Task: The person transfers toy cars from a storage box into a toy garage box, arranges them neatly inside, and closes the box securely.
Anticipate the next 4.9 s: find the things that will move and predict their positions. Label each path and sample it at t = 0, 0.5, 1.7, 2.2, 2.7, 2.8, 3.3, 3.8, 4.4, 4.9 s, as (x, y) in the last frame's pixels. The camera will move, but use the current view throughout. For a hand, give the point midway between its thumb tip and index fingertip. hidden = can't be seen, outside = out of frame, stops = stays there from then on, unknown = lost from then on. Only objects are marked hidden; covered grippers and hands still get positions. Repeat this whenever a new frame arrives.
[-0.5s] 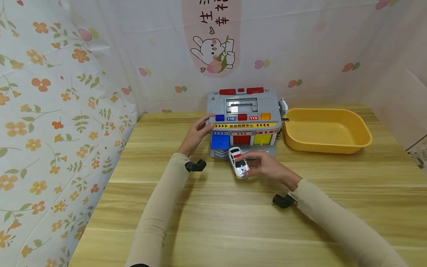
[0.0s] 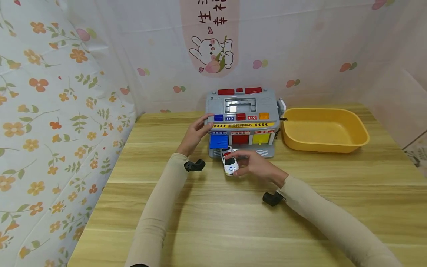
white toy police car: (229, 161) (223, 158) (219, 151) hidden hidden hidden hidden hidden hidden hidden
right hand: (232, 166) (224, 160) (221, 155) (222, 160) (221, 160) (222, 160) (225, 157) (228, 155) (230, 151) (226, 137)

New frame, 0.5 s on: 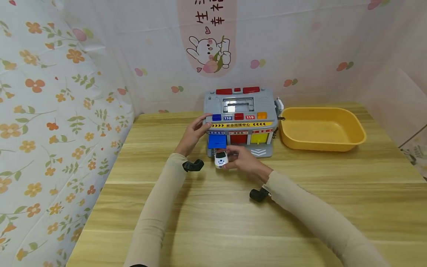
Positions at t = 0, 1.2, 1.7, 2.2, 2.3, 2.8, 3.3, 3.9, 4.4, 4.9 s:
right hand: (223, 160) (220, 154) (220, 159) (220, 160) (220, 160) (223, 156) (227, 155) (229, 151) (224, 136) (221, 131)

